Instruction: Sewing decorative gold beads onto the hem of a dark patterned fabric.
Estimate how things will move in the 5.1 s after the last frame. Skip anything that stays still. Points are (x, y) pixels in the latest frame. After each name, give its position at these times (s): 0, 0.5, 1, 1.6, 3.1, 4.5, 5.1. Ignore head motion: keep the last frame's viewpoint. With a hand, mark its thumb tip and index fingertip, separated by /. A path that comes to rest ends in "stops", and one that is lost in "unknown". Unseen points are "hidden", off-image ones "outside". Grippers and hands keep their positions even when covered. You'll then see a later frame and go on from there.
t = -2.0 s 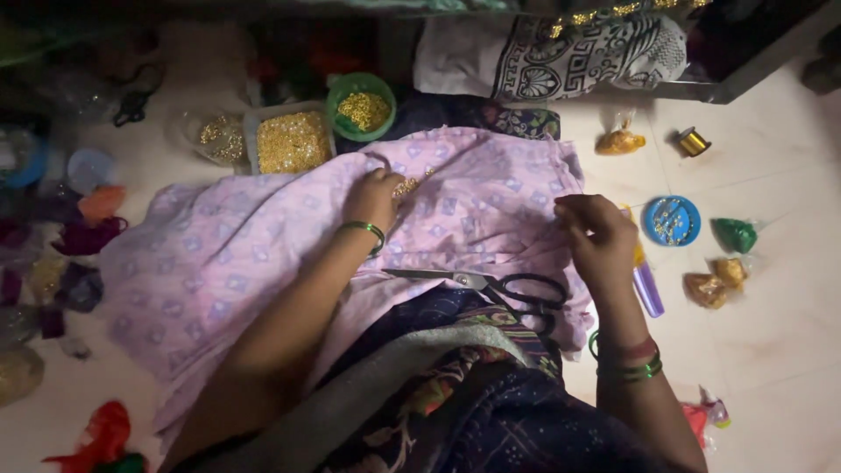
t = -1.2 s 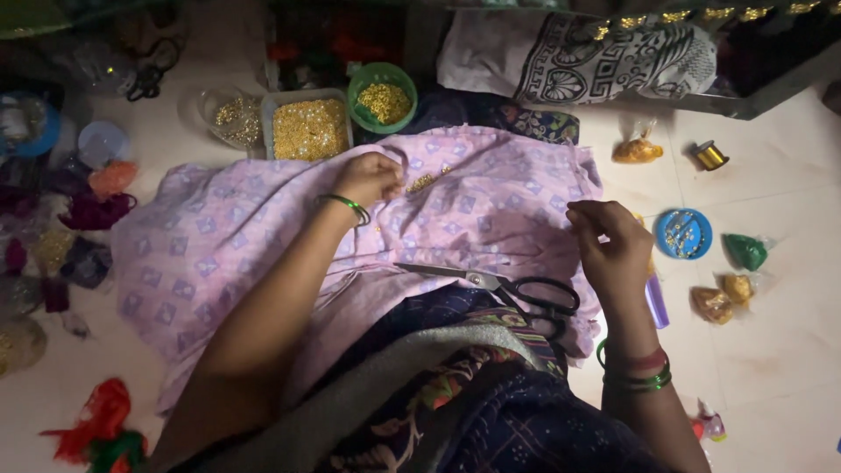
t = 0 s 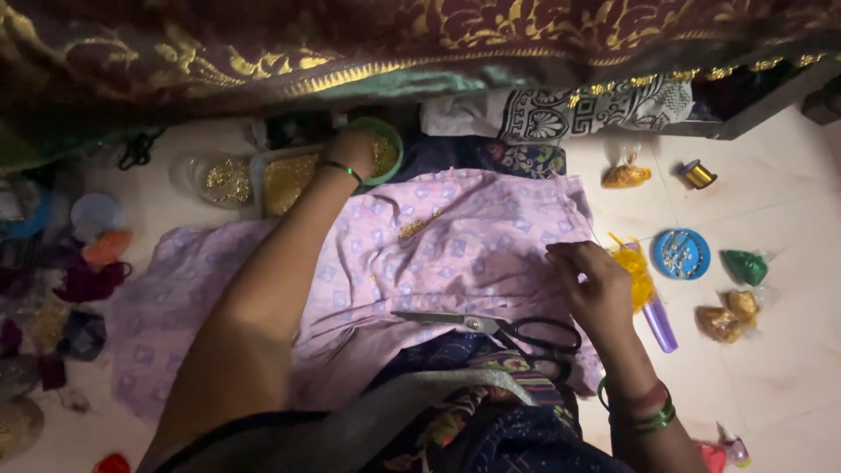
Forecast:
needle with thread: (547, 248) (544, 245) (462, 229) (454, 238) (513, 228) (496, 241) (436, 261)
gold bead: hidden (377, 138) (441, 226) (445, 243) (514, 222) (500, 239) (442, 266)
left hand: (368, 147)/(369, 143) (382, 142)/(381, 143) (425, 225)/(438, 219) (427, 233)/(447, 230) (449, 303)/(463, 299) (456, 284)/(455, 280) (390, 214)/(404, 225)
right hand: (558, 260)/(553, 250) (551, 259)/(549, 248) (484, 247)/(476, 237) (464, 259)/(462, 241) (516, 234)/(520, 229) (501, 244)/(502, 217) (452, 278)/(448, 264)

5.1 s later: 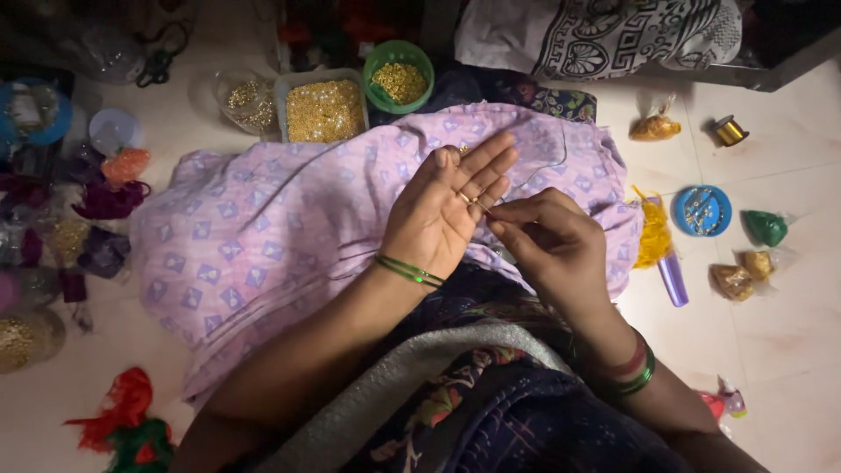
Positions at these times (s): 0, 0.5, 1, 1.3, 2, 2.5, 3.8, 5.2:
needle with thread: (484, 210) (482, 210) (494, 200) (494, 200) (502, 198) (518, 196) (512, 198) (641, 92)
gold bead: (489, 217) (487, 215) (493, 211) (497, 208) (505, 202) (522, 198) (525, 209) hidden
small gold bead: hidden hidden (490, 197) (488, 198) (497, 195) (517, 195) (517, 203) hidden
left hand: (443, 153)/(458, 166) (447, 158)/(460, 171) (459, 178)/(476, 183) (467, 181)/(483, 190) (406, 125)/(432, 133) (321, 120)/(322, 116) (483, 190)/(492, 182) (579, 52)/(564, 45)
right hand: (498, 230)/(497, 215) (494, 227)/(494, 212) (502, 218)/(507, 202) (502, 219)/(506, 203) (510, 213)/(509, 199) (527, 206)/(518, 189) (527, 222)/(529, 198) (657, 99)/(651, 89)

